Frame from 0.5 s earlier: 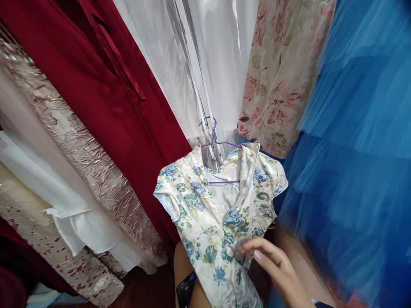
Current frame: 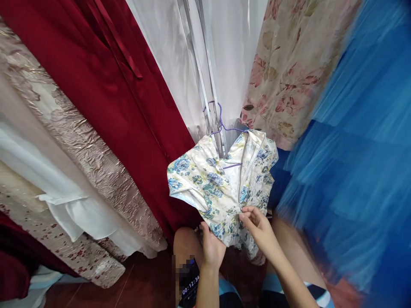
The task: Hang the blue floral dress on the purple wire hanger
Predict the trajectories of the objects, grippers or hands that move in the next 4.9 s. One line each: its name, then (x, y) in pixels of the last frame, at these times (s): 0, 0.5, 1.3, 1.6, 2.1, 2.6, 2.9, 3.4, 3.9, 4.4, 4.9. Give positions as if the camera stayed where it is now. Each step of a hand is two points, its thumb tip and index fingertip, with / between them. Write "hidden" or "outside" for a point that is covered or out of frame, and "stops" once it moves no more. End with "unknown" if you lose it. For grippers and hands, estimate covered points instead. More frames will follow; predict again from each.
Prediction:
blue floral dress: (225, 195) (223, 194) (234, 195) (232, 194) (231, 195) (231, 194) (230, 194) (228, 193) (225, 193) (224, 193) (227, 187)
left hand: (209, 219)/(220, 206) (214, 216)/(207, 208) (237, 222)/(237, 219) (239, 223)/(239, 223) (238, 224)/(239, 225) (238, 224)/(238, 225) (236, 225)/(236, 225) (233, 223)/(233, 224) (236, 226)/(236, 227) (235, 229)/(236, 230) (224, 200)/(224, 197)
right hand: (242, 214)/(242, 212) (240, 211)/(242, 218) (238, 220)/(242, 229) (240, 219)/(241, 227) (238, 216)/(240, 225) (235, 207)/(237, 213) (234, 201)/(235, 209) (227, 183)/(231, 193) (224, 158)/(226, 166) (227, 145)/(227, 153) (229, 151)/(229, 157)

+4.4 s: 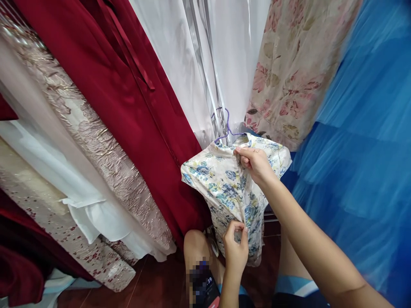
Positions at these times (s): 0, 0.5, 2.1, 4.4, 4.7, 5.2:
blue floral dress: (234, 193) (238, 187) (256, 188) (232, 218) (223, 195) (236, 188)
left hand: (246, 229)/(246, 230) (234, 201)/(234, 197) (213, 181)/(213, 183) (194, 184)/(188, 182) (198, 163)/(194, 161) (215, 154)/(207, 158)
right hand: (236, 148)/(236, 155) (238, 153)/(238, 159) (263, 190)/(265, 196) (250, 185)/(240, 165) (243, 174)/(243, 156) (271, 174)/(264, 149)

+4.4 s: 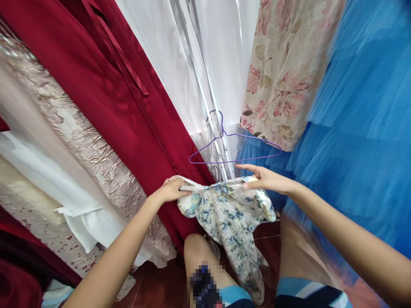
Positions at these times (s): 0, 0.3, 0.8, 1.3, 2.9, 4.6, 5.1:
blue floral dress: (230, 221) (220, 197) (233, 190) (246, 196) (243, 195) hidden hidden
left hand: (191, 188)/(185, 186) (195, 166)/(191, 164) (211, 156)/(203, 161) (215, 158)/(208, 166) (191, 161)/(189, 161) unknown
right hand: (246, 187)/(236, 167) (240, 175)/(239, 158) (267, 175)/(260, 150) (270, 149)/(267, 125) (277, 154)/(265, 161) (269, 253)/(271, 271) (269, 257)/(270, 273)

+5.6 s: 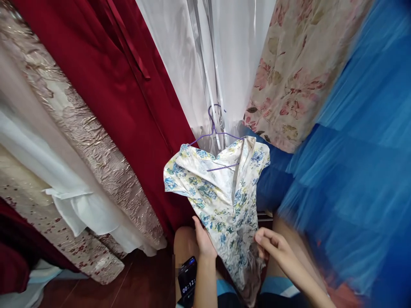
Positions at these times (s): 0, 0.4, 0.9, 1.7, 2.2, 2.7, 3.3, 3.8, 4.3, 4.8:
blue floral dress: (225, 205) (219, 194) (220, 201) (225, 190) (224, 192) (225, 191) (223, 184) (227, 182) (231, 182) (232, 180)
left hand: (194, 219)/(212, 210) (218, 225)/(214, 213) (197, 219)/(192, 213) (234, 222)/(236, 219) (237, 224)/(238, 226) (233, 223)/(238, 221) (225, 204)/(225, 199) (217, 147)/(217, 150) (209, 142)/(209, 144) (162, 162)/(164, 162)
right hand: (256, 234)/(258, 246) (231, 212)/(237, 220) (233, 218)/(245, 228) (233, 218)/(234, 228) (234, 219)/(238, 229) (223, 170)/(232, 183) (219, 151)/(224, 158) (219, 157)/(224, 162) (219, 160)/(225, 166) (225, 188)/(230, 193)

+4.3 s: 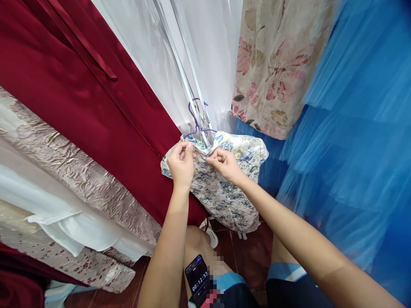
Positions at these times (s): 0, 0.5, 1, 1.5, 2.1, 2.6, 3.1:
blue floral dress: (222, 181) (225, 177) (245, 200) (250, 252) (269, 232) (234, 190) (228, 183)
left hand: (191, 143)/(193, 144) (150, 168)/(152, 169) (205, 185)/(206, 185) (252, 211)/(257, 213) (250, 242)/(255, 232) (208, 190)/(210, 185) unknown
right hand: (206, 160)/(214, 165) (216, 188)/(224, 192) (245, 207)/(253, 214) (255, 206)/(239, 221) (268, 194)/(266, 198) (225, 132)/(227, 136) (228, 134)/(227, 138)

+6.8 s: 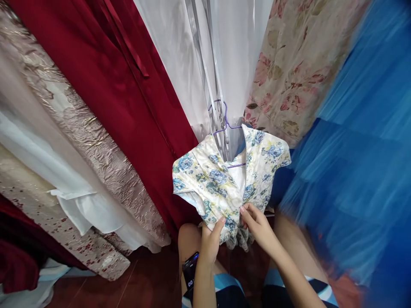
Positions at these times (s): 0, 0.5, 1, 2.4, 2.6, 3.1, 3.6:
blue floral dress: (230, 188) (229, 190) (239, 189) (235, 181) (241, 184) (242, 173) (248, 179)
left hand: (222, 217)/(215, 204) (220, 219)/(212, 206) (209, 213)/(201, 208) (247, 220)/(252, 217) (229, 173)/(228, 163) (216, 129)/(216, 133) (187, 166)/(187, 170)
right hand: (242, 209)/(243, 218) (244, 212)/(246, 221) (245, 215)/(248, 226) (234, 136)/(237, 143) (235, 141)/(238, 148) (236, 152)/(240, 160) (242, 181)/(247, 189)

